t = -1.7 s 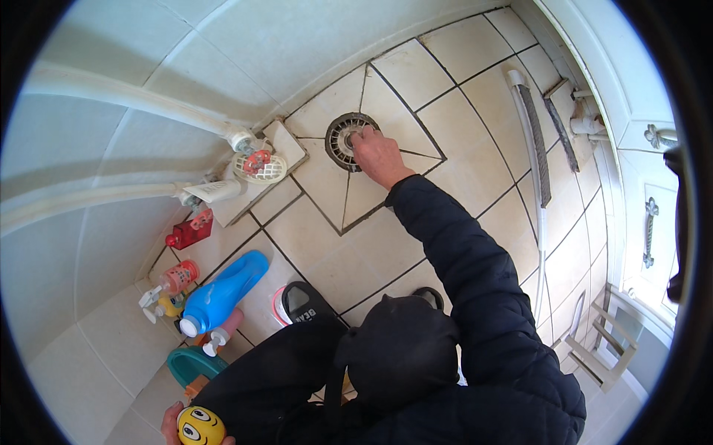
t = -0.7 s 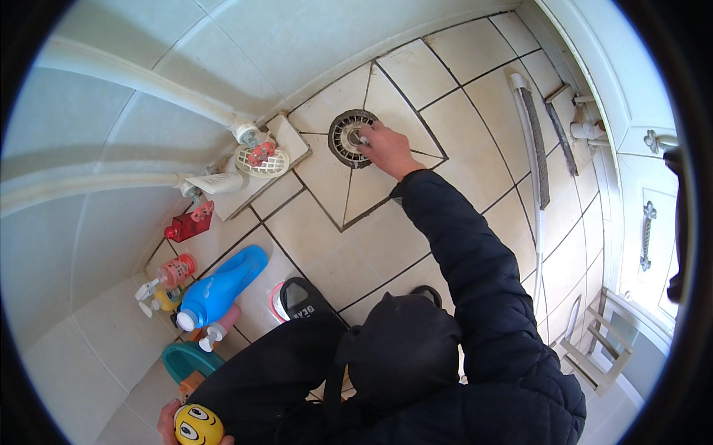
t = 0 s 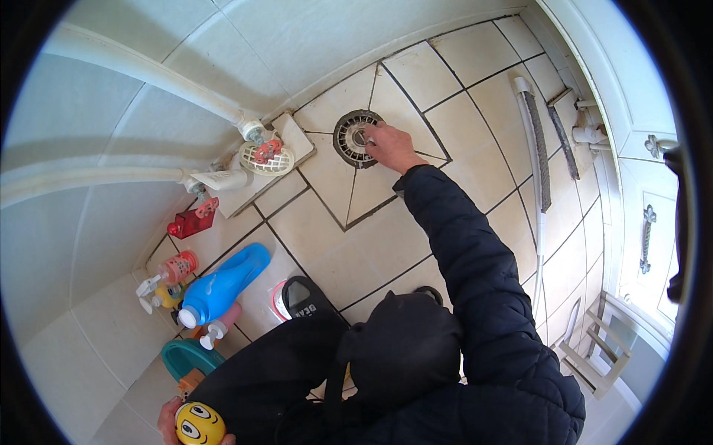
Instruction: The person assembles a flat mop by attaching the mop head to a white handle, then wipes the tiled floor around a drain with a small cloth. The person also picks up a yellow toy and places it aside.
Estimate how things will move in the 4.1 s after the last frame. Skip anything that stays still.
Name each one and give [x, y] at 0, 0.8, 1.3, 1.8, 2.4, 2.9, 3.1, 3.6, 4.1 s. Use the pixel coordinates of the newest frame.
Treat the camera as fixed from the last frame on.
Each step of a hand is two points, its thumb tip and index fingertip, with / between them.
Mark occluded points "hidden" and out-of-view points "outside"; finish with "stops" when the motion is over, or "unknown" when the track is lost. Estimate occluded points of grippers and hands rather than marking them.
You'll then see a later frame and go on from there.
small grey cloth: [367, 138] [372, 139] [364, 135] [371, 144] [369, 114] [339, 162] [346, 119] [356, 163] [361, 158]
right hand: [372, 145]/[370, 136] [379, 145]/[373, 134] [372, 154]/[368, 147] [379, 149]/[372, 142] [376, 126]/[372, 118] [348, 158]/[343, 155] [360, 128]/[354, 122] [364, 165]/[360, 163] [366, 168]/[365, 159]

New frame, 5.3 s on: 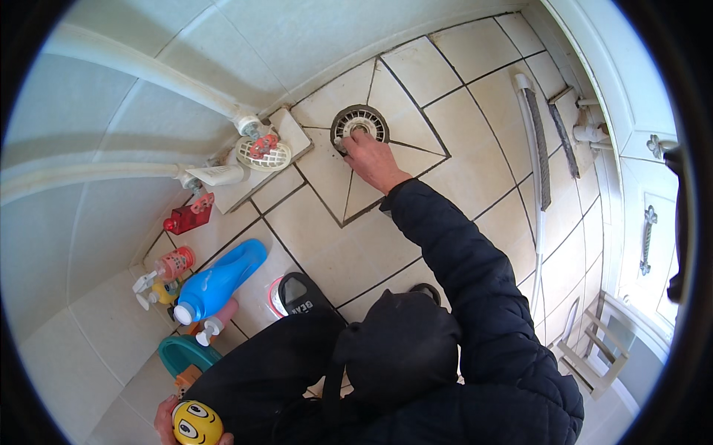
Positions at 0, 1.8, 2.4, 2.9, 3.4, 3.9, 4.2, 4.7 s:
small grey cloth: [342, 148] [364, 126] [363, 136] [363, 128] [371, 139] [366, 145] [375, 149] [366, 143]
small red scrap: hidden hidden hidden hidden [356, 135] [343, 151] [342, 172] [346, 171]
right hand: [349, 153]/[350, 145] [367, 136]/[368, 131] [363, 145]/[365, 137] [361, 139]/[358, 136] [357, 140]/[358, 138] [347, 158]/[345, 153] [349, 176]/[347, 172] [357, 161]/[360, 152]

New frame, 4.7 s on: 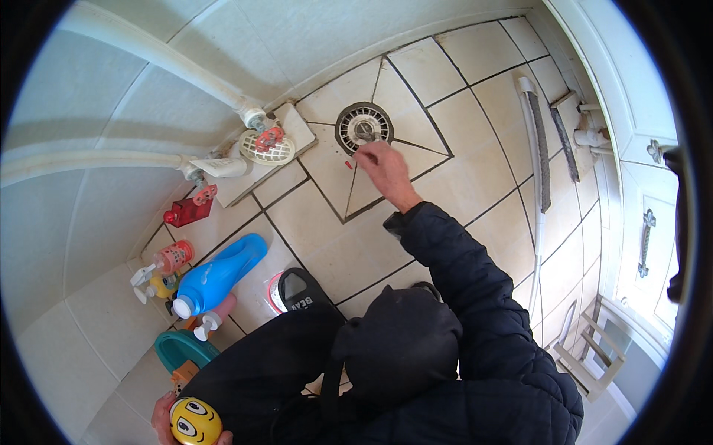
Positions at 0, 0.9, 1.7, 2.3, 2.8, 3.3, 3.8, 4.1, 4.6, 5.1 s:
small grey cloth: [370, 140] [332, 137] [301, 106] [324, 134] [324, 129] [366, 151] [355, 163] [355, 168] [341, 173] [351, 162]
right hand: [360, 157]/[363, 149] [349, 150]/[344, 144] [313, 112]/[305, 108] [336, 128]/[323, 128] [341, 130]/[331, 129] [373, 160]/[362, 153] [359, 173]/[355, 153] [359, 180]/[349, 158] [353, 191]/[344, 179] [359, 167]/[352, 158]

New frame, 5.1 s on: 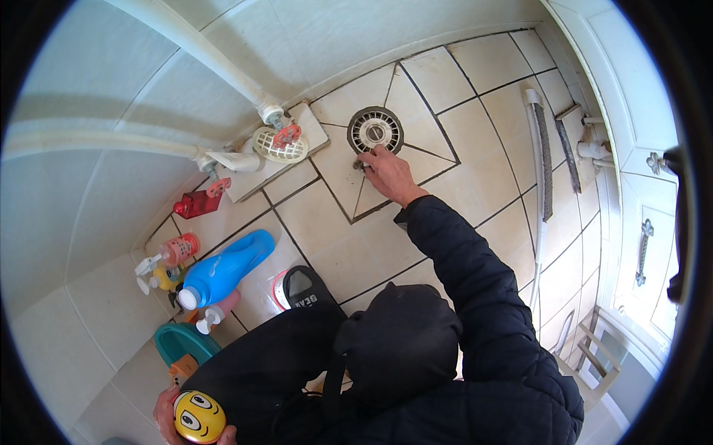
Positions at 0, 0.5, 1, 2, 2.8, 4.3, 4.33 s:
yellow and orange smiley ball toy: [199, 417] [201, 418] [201, 419] [228, 404] outside outside outside
small grey cloth: [361, 165] [346, 204] [350, 207] [453, 217] [558, 380] [562, 415] [562, 414]
left hand: [230, 429]/[161, 395] [232, 431]/[162, 397] [233, 431]/[165, 397] [252, 420]/[200, 382] outside outside/[502, 427] outside/[512, 421]
right hand: [368, 169]/[362, 160] [352, 208]/[351, 202] [355, 211]/[357, 205] [443, 219]/[440, 219] [559, 378]/[558, 369] [570, 410]/[569, 401] [570, 409]/[569, 400]

